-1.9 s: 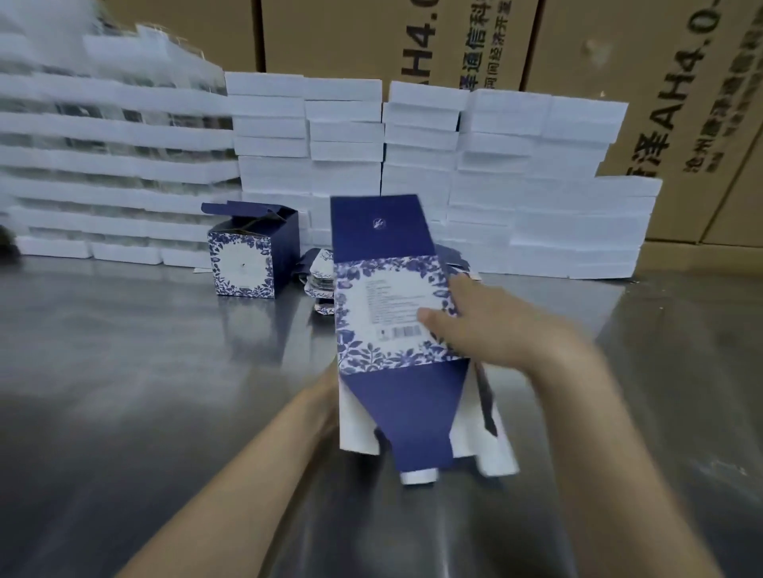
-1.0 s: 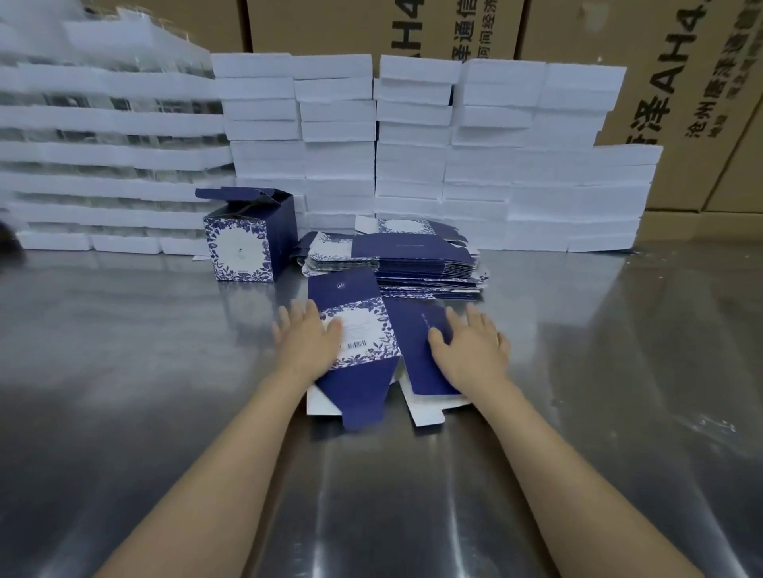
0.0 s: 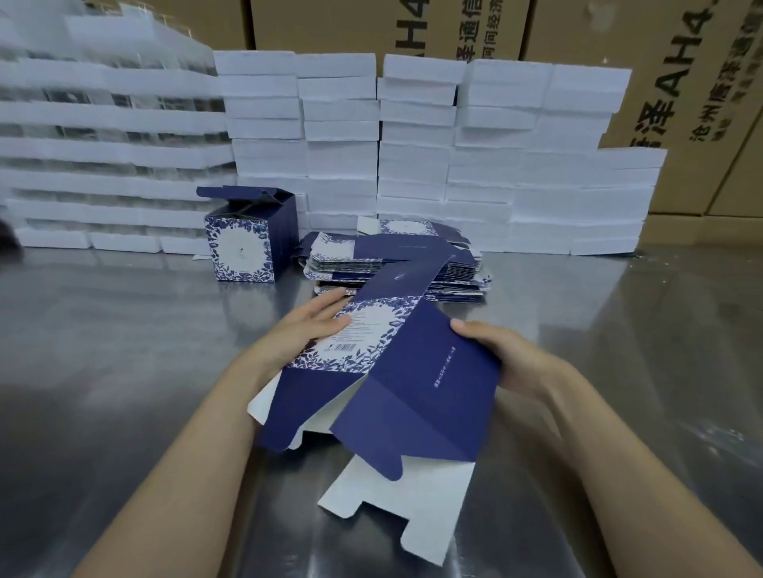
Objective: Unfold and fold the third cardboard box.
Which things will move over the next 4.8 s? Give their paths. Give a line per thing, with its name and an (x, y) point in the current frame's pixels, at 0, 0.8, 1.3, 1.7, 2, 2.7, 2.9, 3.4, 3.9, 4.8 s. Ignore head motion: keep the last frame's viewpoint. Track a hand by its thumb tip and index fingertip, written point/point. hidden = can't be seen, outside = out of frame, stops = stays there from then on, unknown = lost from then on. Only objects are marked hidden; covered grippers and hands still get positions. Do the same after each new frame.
navy floral cardboard box: (391, 369) (362, 377) (526, 275) (431, 260) (433, 270) (468, 303) (468, 306) (429, 293) (431, 270) (440, 268)
left hand: (351, 324)/(351, 290) (333, 318)/(339, 279) (340, 299)/(347, 280) (391, 312)/(376, 272) (374, 314)/(380, 278) (416, 336)/(409, 289) (452, 354)/(419, 290) (370, 340)/(381, 272) (354, 341)/(398, 271) (403, 310)/(390, 260)
right hand: (443, 333)/(433, 343) (451, 362)/(420, 370) (449, 295)/(446, 278) (397, 347)/(384, 295) (404, 319)/(420, 291) (452, 282)/(442, 285) (461, 289)/(438, 298) (490, 257)/(452, 245) (486, 289)/(490, 216) (480, 287)/(494, 220)

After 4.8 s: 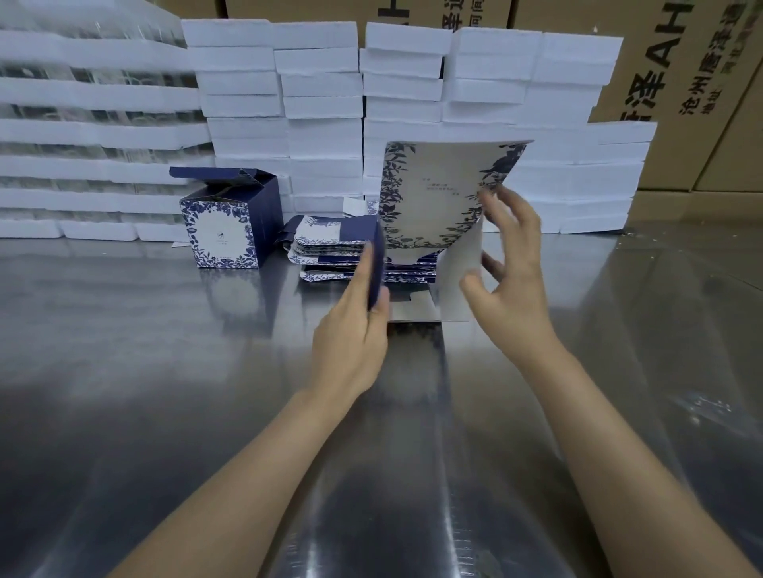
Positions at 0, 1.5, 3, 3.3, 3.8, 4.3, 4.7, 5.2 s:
navy floral cardboard box: (427, 244) (629, 106) (556, 231) stops
navy floral cardboard box: (349, 229) (349, 229) (349, 229) (358, 221) hidden (340, 321) (356, 334) (384, 322)
left hand: (390, 291)/(376, 239) (412, 348)/(433, 325) (399, 346)/(416, 342) (383, 326)/(398, 319) (319, 244)/(314, 232) (252, 281)/(297, 281) (388, 325)/(375, 295) (378, 324)/(371, 303)
right hand: (469, 265)/(483, 194) (647, 168)/(648, 141) (423, 266)/(407, 226) (425, 260)/(415, 248) (495, 199)/(493, 168) (384, 325)/(386, 290) (384, 331)/(382, 308) (382, 331)/(395, 306)

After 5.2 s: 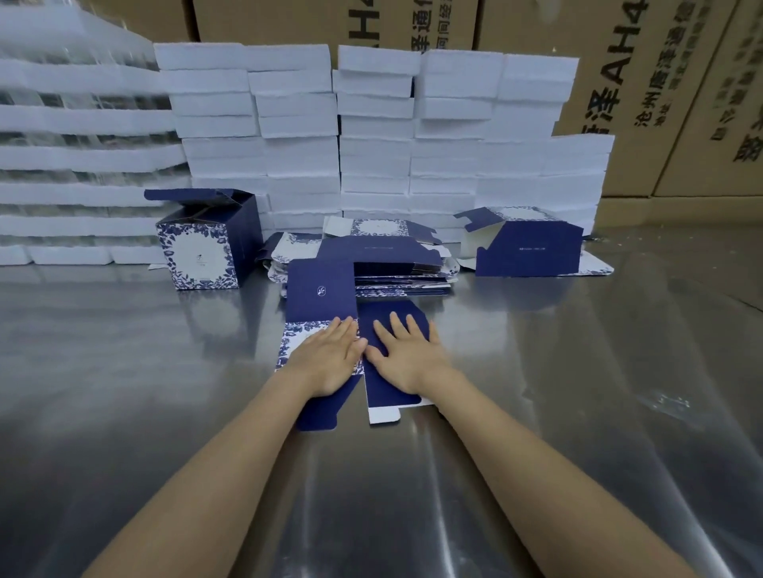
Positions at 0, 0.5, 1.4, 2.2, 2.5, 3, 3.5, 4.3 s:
navy floral cardboard box: (358, 346) (324, 341) (385, 292) (362, 290) (364, 288) (381, 282) (401, 295) (419, 294)
left hand: (360, 338)/(353, 317) (232, 315)/(243, 319) (343, 313)/(352, 312) (272, 278)/(294, 289) (275, 277)/(298, 293) (356, 311)/(342, 274) (362, 342)/(390, 294) (377, 347)/(397, 293)
right hand: (365, 345)/(377, 319) (451, 299)/(448, 291) (414, 304)/(413, 284) (437, 304)/(419, 255) (405, 336)/(418, 254) (411, 309)/(434, 249) (454, 280)/(423, 243) (454, 287)/(443, 239)

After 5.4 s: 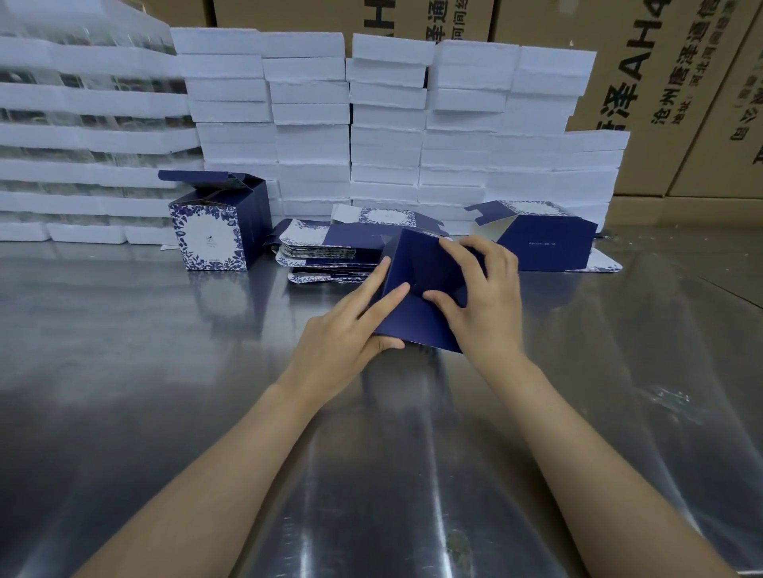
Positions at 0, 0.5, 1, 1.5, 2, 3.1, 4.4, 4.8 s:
navy floral cardboard box: (427, 292) (412, 309) (375, 277) (372, 278) (363, 277) (356, 248) (357, 285) (368, 291)
left hand: (404, 337)/(405, 279) (388, 325)/(373, 257) (289, 317)/(307, 300) (340, 321)/(343, 303) (310, 296)/(325, 295) (343, 280)/(326, 256) unknown
right hand: (433, 286)/(448, 240) (452, 278)/(438, 268) (469, 307)/(450, 262) (445, 303)/(451, 261) (440, 285)/(431, 263) (408, 262)/(406, 242) (380, 305)/(430, 239) unknown

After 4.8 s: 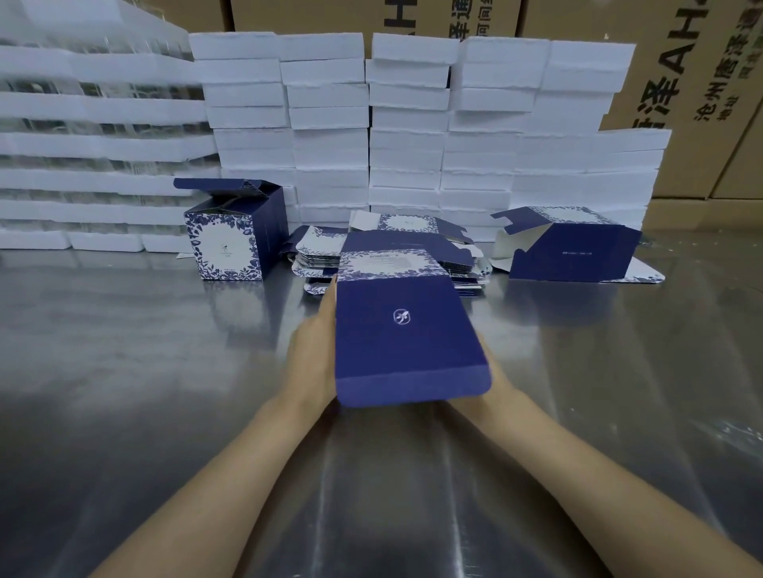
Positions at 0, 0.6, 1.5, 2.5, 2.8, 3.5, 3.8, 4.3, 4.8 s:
navy floral cardboard box: (390, 308) (410, 321) (410, 334) (387, 342) (412, 352) (420, 339) (426, 338) (411, 336) (408, 350)

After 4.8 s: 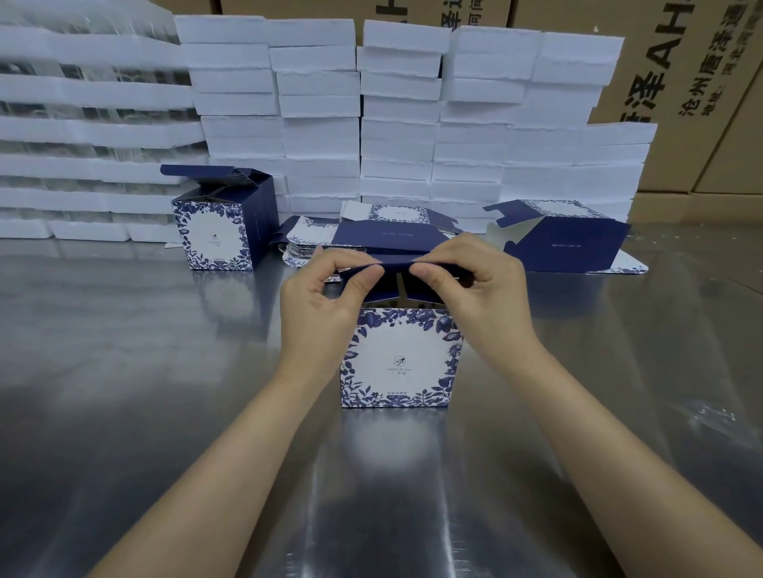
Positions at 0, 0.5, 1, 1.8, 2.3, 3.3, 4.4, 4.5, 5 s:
navy floral cardboard box: (399, 336) (402, 327) (388, 318) (373, 321) (387, 325) (367, 329) (372, 311) (364, 318) (371, 315)
left hand: (376, 266)/(376, 261) (397, 279)/(354, 218) (364, 268)/(340, 251) (329, 265)/(344, 241) (362, 278)/(347, 235) (315, 248)/(314, 257) (334, 259)/(328, 243) (311, 253)/(306, 240) (353, 269)/(353, 247)
right hand: (416, 263)/(414, 264) (442, 251)/(445, 235) (439, 268)/(429, 251) (392, 310)/(393, 276) (435, 266)/(417, 286) (384, 300)/(370, 306) (416, 279)/(408, 256) (395, 291)/(385, 265) (380, 298)/(375, 272)

